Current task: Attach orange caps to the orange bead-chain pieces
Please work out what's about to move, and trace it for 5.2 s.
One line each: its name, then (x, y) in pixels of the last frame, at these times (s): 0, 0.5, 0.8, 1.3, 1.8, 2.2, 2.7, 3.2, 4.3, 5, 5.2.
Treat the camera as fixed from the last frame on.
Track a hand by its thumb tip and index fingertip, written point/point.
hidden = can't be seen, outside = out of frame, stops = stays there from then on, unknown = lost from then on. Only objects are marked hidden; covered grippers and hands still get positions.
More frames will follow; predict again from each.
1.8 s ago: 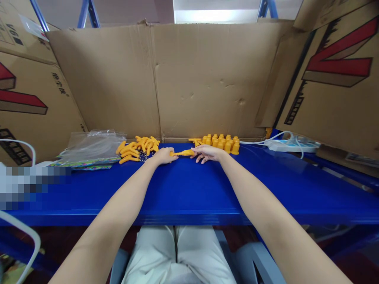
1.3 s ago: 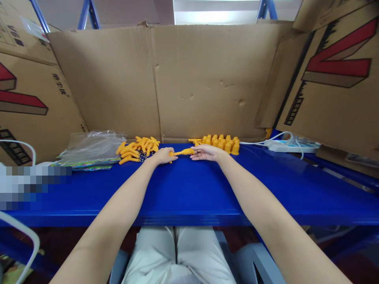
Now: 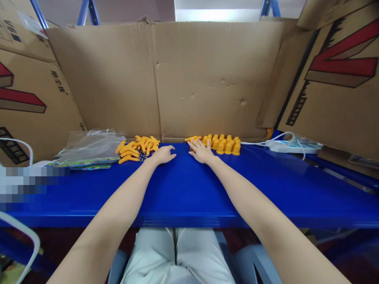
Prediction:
orange T-shaped corkscrew handle: hidden hidden hidden hidden hidden hidden (140, 146) (159, 140) (168, 144) (177, 153) (177, 155)
orange bell-shaped cap: hidden hidden hidden hidden hidden (204, 148) (200, 149) (194, 151) (189, 153) stops
left hand: (175, 155)/(175, 149) (175, 155)/(175, 151) (175, 156)/(175, 154) (176, 157)/(173, 157) (175, 156)/(172, 157) (153, 145)/(151, 140) (151, 147)/(148, 144) (159, 136)/(159, 138) (169, 142)/(169, 141) (179, 157)/(178, 155) (174, 159)/(175, 157)
right hand: (189, 151)/(188, 141) (215, 142)/(215, 138) (208, 148)/(208, 144) (203, 154)/(200, 153) (202, 153)/(201, 146) (201, 155)/(202, 152) (198, 155)/(197, 148) (194, 154)/(193, 150) (189, 157)/(189, 154) stops

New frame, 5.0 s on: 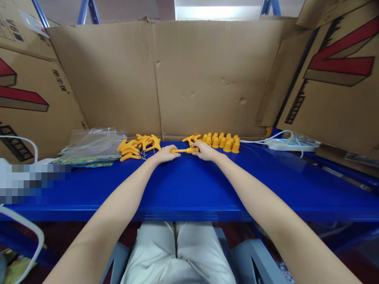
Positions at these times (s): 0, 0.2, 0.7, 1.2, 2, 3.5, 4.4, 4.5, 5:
right hand: (192, 154)/(190, 150) (192, 154)/(189, 150) (193, 153)/(191, 148) (192, 144)/(193, 150) stops

